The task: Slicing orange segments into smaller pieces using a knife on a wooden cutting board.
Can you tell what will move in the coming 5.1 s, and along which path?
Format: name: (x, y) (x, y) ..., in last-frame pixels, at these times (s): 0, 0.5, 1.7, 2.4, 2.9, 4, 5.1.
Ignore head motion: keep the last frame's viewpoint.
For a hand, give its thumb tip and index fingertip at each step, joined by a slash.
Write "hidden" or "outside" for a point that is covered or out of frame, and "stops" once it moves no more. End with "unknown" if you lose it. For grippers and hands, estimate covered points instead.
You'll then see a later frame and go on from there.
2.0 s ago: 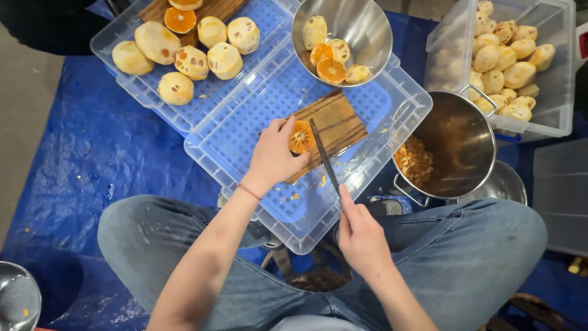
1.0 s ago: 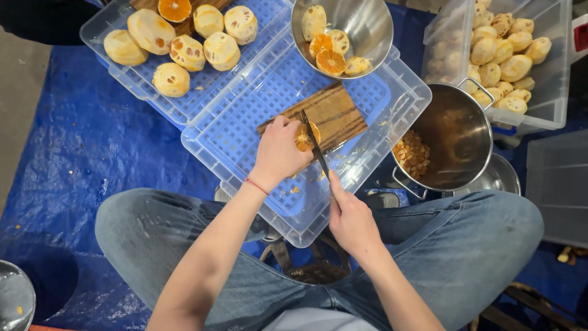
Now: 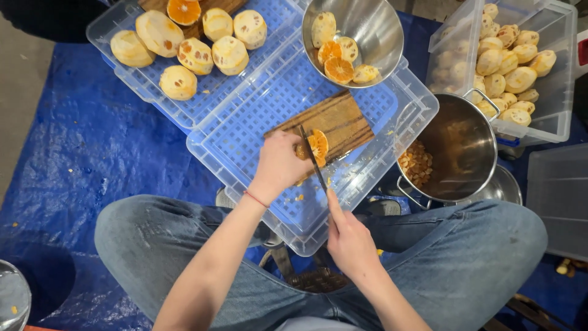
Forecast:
red-handled knife: (324, 185) (325, 185) (367, 204) (329, 182) (324, 174) (323, 189) (330, 197)
left hand: (310, 161)/(301, 141) (306, 161)/(299, 134) (314, 158)/(322, 144) (312, 163)/(305, 135) (312, 160)/(304, 138) (304, 166)/(296, 140) (300, 157)/(296, 136)
right hand: (331, 216)/(329, 185) (331, 219)/(330, 188) (371, 243)/(375, 209) (335, 220)/(336, 188) (332, 210)/(329, 179) (329, 226)/(328, 193) (339, 232)/(334, 198)

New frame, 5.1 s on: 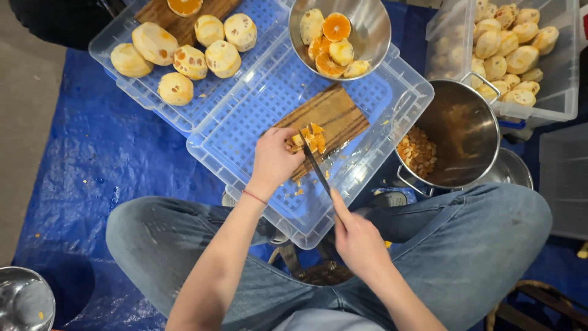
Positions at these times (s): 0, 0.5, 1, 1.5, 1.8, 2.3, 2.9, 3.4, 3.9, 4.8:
red-handled knife: (328, 188) (346, 181) (375, 182) (512, 194) (402, 172) (394, 176) (366, 177) (328, 173) (331, 182) (331, 188)
orange slice with pale center: (308, 140) (320, 134) hidden hidden hidden hidden hidden hidden hidden hidden
peeled orange end slice: (336, 27) (336, 27) (336, 27) (336, 27) (340, 29) (328, 71) (309, 131) stops
left hand: (298, 152)/(293, 132) (328, 128)/(315, 111) (359, 103)/(355, 94) (409, 48)/(415, 38) (337, 42)/(333, 30) (322, 31)/(325, 22) (304, 139)/(301, 125) (307, 147)/(301, 129) (301, 145)/(298, 131) (298, 145)/(297, 132)
right hand: (338, 222)/(332, 189) (351, 205)/(349, 177) (380, 215)/(386, 181) (498, 225)/(518, 191) (412, 196)/(403, 171) (407, 196)/(394, 174) (376, 211)/(375, 190) (335, 206)/(332, 175) (338, 220)/(335, 188) (338, 225)/(336, 193)

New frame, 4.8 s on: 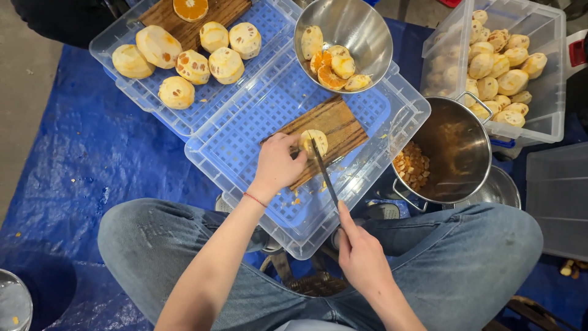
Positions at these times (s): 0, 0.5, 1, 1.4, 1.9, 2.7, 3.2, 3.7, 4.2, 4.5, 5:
red-handled knife: (334, 198) (323, 182) (365, 185) (348, 190) (346, 191) (340, 195) (324, 172) (328, 186) (324, 180) (327, 184) (339, 186)
left hand: (303, 153)/(302, 141) (301, 153)/(300, 144) (330, 141)/(324, 128) (314, 154)/(300, 123) (311, 158)/(305, 131) (307, 158)/(298, 137) (304, 158)/(298, 141) (299, 157)/(297, 146) (303, 158)/(295, 142) (303, 158)/(296, 143) (331, 142)/(326, 126)
right hand: (340, 235)/(340, 203) (330, 214)/(328, 181) (364, 222)/(372, 191) (356, 225)/(354, 193) (353, 230)/(351, 198) (347, 231)/(344, 199) (333, 208)/(328, 175) (338, 222)/(334, 190) (334, 210)/(328, 179) (336, 214)/(331, 184) (345, 215)/(346, 192)

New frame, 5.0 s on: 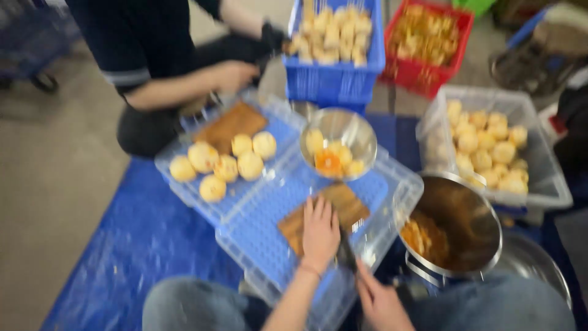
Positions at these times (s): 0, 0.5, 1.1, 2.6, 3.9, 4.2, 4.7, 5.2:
red-handled knife: (351, 259) (384, 274) (445, 251) (339, 264) (332, 262) (331, 267) (324, 261) (372, 269)
bright orange round slice: (327, 163) (327, 163) (327, 163) (313, 225) (311, 223) (314, 223) (314, 223) (319, 230)
left hand: (335, 217)/(330, 203) (394, 212)/(394, 202) (368, 181)/(369, 171) (315, 240)/(305, 209) (309, 237)/(302, 219) (305, 239)/(300, 220) (304, 239)/(301, 223) (330, 228)/(323, 216)
right hand: (359, 289)/(358, 265) (474, 297)/(471, 291) (447, 283)/(459, 251) (351, 305)/(346, 271) (343, 303)/(338, 268) (344, 311)/(338, 277) (333, 301)/(329, 267) (377, 316)/(382, 280)

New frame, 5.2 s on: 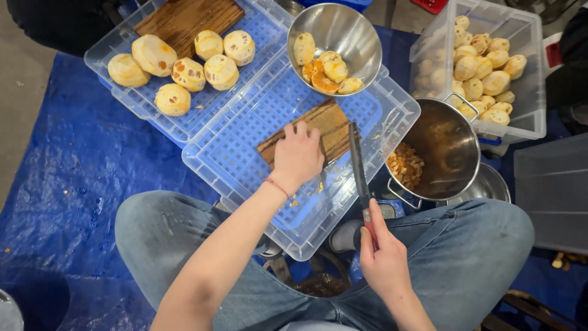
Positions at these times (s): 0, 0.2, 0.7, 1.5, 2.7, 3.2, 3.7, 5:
red-handled knife: (363, 192) (356, 193) (334, 193) (320, 179) (322, 195) (313, 194) (348, 183) (447, 175)
left hand: (318, 150)/(311, 137) (308, 167)/(313, 136) (307, 163)/(297, 138) (308, 162)/(294, 139) (297, 165)/(291, 151) (298, 167)/(290, 159) (298, 162)/(291, 142) (442, 113)/(441, 112)
right hand: (364, 235)/(372, 203) (361, 233)/(364, 201) (345, 232)/(342, 201) (327, 214)/(326, 183) (330, 234)/(329, 204) (320, 234)/(318, 198) (348, 217)/(349, 193) (437, 202)/(446, 177)

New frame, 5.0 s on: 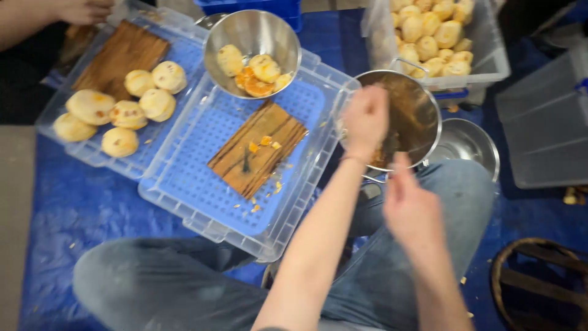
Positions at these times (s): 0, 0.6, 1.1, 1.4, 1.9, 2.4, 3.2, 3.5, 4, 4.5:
red-handled knife: (393, 156) (297, 186) (309, 180) (403, 150) (377, 139) (373, 142) (282, 207) (279, 205) (281, 210) (269, 197)
pale peeled orange piece: (267, 71) (267, 71) (267, 71) (267, 71) (267, 71) (258, 107) (243, 168) stops
left hand: (380, 94)/(380, 93) (254, 137)/(245, 124) (258, 131)/(262, 111) (360, 101)/(354, 92) (270, 78)/(265, 68) (274, 73)/(266, 66) (247, 177)/(241, 159) (247, 177)/(243, 165) stops
right hand: (389, 186)/(395, 158) (307, 206)/(301, 182) (319, 206)/(315, 178) (402, 187)/(410, 153) (381, 172)/(382, 139) (377, 173)/(380, 141) (297, 247)/(290, 214) (294, 244)/(286, 211) (295, 250)/(288, 218) (281, 234)/(274, 202)

